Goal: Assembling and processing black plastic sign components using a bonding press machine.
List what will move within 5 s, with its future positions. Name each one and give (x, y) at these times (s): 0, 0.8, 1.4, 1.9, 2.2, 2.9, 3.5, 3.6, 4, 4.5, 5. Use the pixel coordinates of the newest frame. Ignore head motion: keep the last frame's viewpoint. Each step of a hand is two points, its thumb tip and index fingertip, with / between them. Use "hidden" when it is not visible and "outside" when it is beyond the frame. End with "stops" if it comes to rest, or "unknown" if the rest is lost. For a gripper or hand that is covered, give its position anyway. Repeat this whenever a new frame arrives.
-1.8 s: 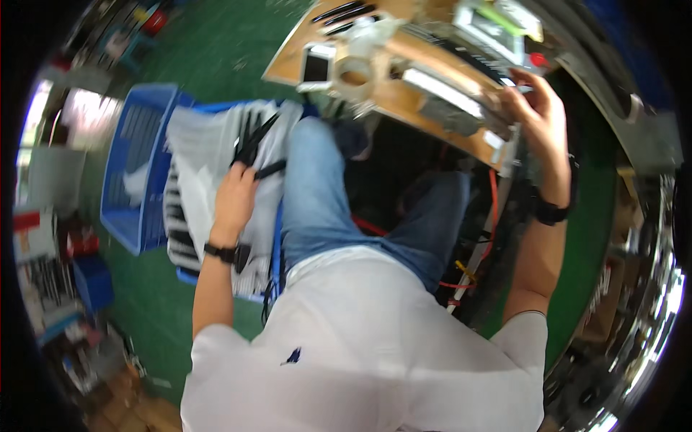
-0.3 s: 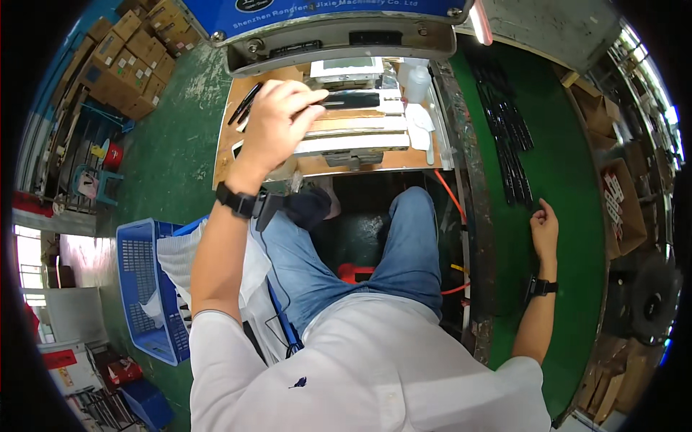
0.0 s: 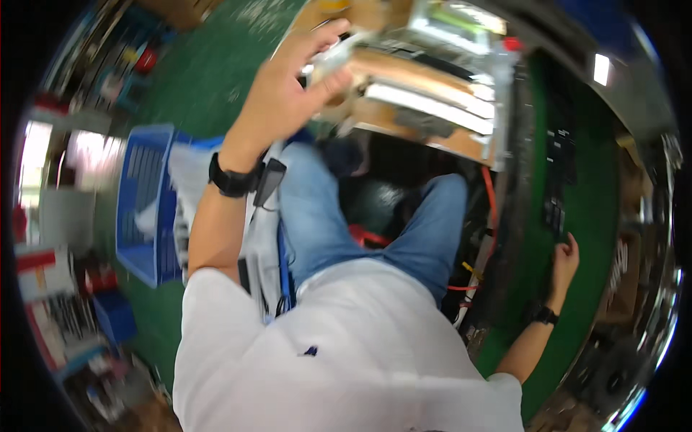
glossy black plastic strip: (422, 58) (422, 58) (476, 62) (575, 224) (566, 208) (554, 191) (554, 191) (554, 191) (554, 191) (554, 191) hidden
glossy black plastic strip: hidden (231, 159) (363, 61) (429, 51) stops
large white foam sheet: (192, 178) (192, 178) (192, 178) (192, 178) (190, 192) (196, 208) (149, 167) (155, 145) stops
small white foam sheet: hidden (234, 160) (234, 160) (234, 160) (234, 160) (234, 160) (234, 160) (234, 160) (185, 127) (154, 181) hidden
left hand: (340, 74)/(338, 55) (213, 174)/(216, 161) (360, 70)/(361, 44) (419, 114)/(425, 70) (224, 197)/(185, 174) (158, 209)/(162, 205) (169, 186)/(160, 192) (200, 175)/(192, 177) (159, 167)/(163, 168) (141, 196)/(145, 190) (233, 240)/(227, 227)
right hand: (559, 245)/(568, 233) (543, 169)/(544, 148) (512, 99)/(518, 81) (573, 241)/(578, 241) (571, 232)/(577, 226) (578, 204)/(585, 191) (564, 218)/(569, 204) (561, 212)/(566, 199) (555, 217)/(559, 203) (547, 226)/(551, 211) (533, 176)/(531, 156)

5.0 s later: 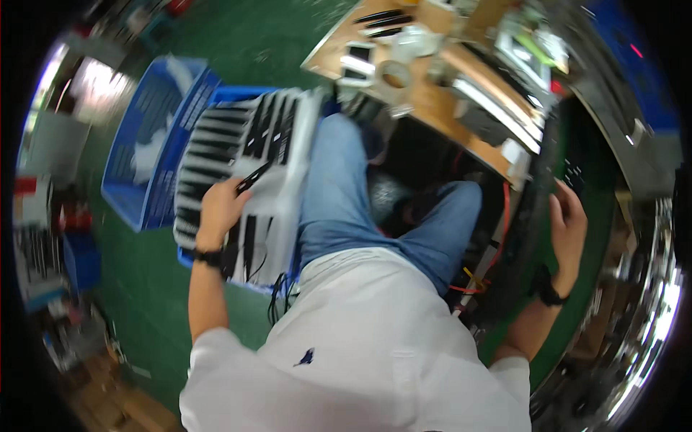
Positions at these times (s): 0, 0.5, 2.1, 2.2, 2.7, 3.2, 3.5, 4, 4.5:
glossy black plastic strip: (500, 71) (488, 72) (571, 224) (570, 222) hidden hidden hidden hidden hidden
glossy black plastic strip: (250, 179) (319, 93) (498, 75) (498, 75) (498, 75) (535, 91) (567, 236) (556, 240) (556, 236)
glossy black plastic strip: (230, 107) hidden (232, 109) (235, 111) (233, 101) (456, 55) (503, 86) (501, 74) (501, 74)
left hand: (248, 194)/(243, 179) (312, 107)/(321, 83) (217, 110)/(219, 102) (227, 107)/(232, 99) (223, 106)/(224, 99) (454, 57)/(460, 40) (507, 95)/(515, 77) (258, 87)/(263, 75) (213, 125)/(220, 115)
right hand: (556, 198)/(557, 182) (527, 105)/(534, 91) (572, 245)/(579, 236) (571, 246)/(579, 236) (565, 198)/(569, 184) (551, 128)/(558, 116) (561, 245)/(567, 246) (546, 252)/(555, 254) (565, 242)/(576, 241)

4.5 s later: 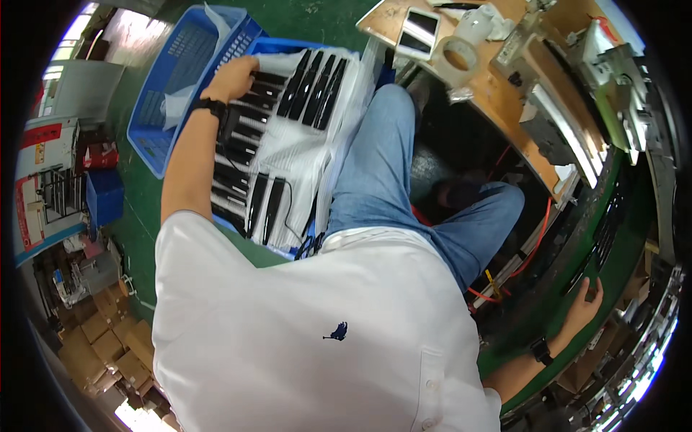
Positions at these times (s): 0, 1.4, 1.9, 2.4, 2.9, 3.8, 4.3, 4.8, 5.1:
glossy black plastic strip: (578, 86) (568, 86) (603, 271) (582, 286) hidden hidden hidden hidden hidden
glossy black plastic strip: (265, 78) (485, 8) (584, 105) hidden hidden hidden (575, 91) (605, 105) (622, 226)
glossy black plastic strip: (295, 230) (295, 230) (295, 230) (295, 230) (295, 230) (305, 226) (405, 201) (578, 70) (593, 103)
left hand: (249, 76)/(258, 67) (475, 15)/outside (585, 103)/(593, 91) (348, 164)/(352, 158) (313, 258)/(314, 264) (307, 239)/(302, 234) (349, 180)/(367, 161) (547, 62)/(561, 44) (573, 94)/(588, 81)
right hand: (588, 279)/(598, 280) (598, 133)/(605, 122) (595, 285)/(599, 286) (587, 293)/(589, 293) (608, 233)/(611, 227) (595, 232)/(595, 227) (619, 177)/(622, 165) (618, 157)/(629, 149) (609, 266)/(613, 265)

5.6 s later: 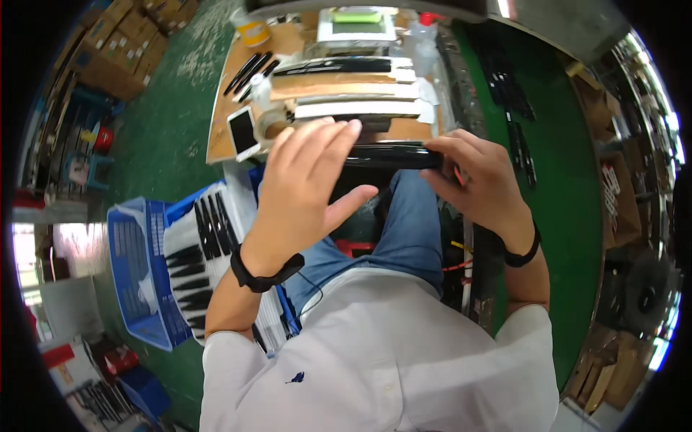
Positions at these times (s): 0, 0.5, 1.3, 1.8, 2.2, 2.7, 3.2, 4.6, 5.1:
glossy black plastic strip: (378, 156) (332, 183) (255, 136) (351, 66) (335, 65) (335, 65) (335, 65) (542, 147) hidden
glossy black plastic strip: (333, 67) (333, 67) (335, 66) (553, 140) (543, 159) (538, 154) (528, 147) hidden hidden
glossy black plastic strip: hidden hidden hidden hidden hidden (237, 319) (216, 294) (334, 65) (335, 66)
left hand: (360, 183)/(351, 133) (325, 209)/(312, 187) (249, 160)/(238, 144) (342, 74)/(343, 55) (254, 209)/(242, 194) (256, 323)/(246, 324) (225, 303)/(216, 299) (225, 232)/(215, 224) (243, 323)/(234, 323)
right hand: (443, 173)/(439, 144) (395, 158)/(365, 127) (382, 69)/(384, 55) (555, 160)/(560, 159) (548, 178)/(553, 170) (522, 101)/(515, 80) (469, 59)/(465, 47) (553, 166)/(556, 159) (507, 98)/(503, 82)

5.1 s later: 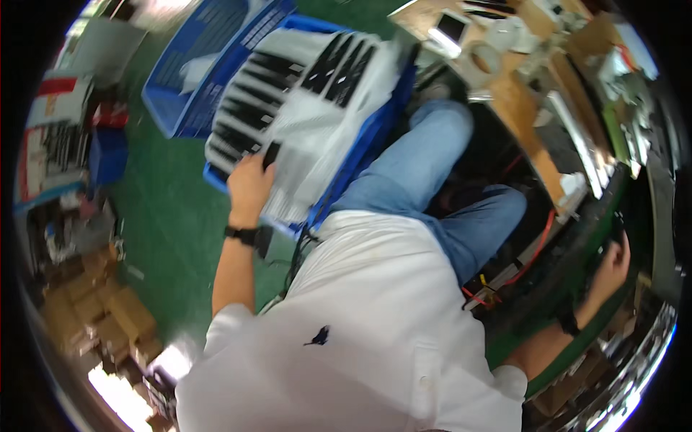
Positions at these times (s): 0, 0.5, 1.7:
glossy black plastic strip: (591, 104) (590, 104) (604, 281)
glossy black plastic strip: (268, 160) (402, 35) (587, 102)
left hand: (271, 169)/(261, 162) (391, 53)/(396, 26) (480, 137)/(493, 125)
right hand: (615, 245)/(622, 234) (605, 147)/(613, 137) (614, 301)/(625, 295)

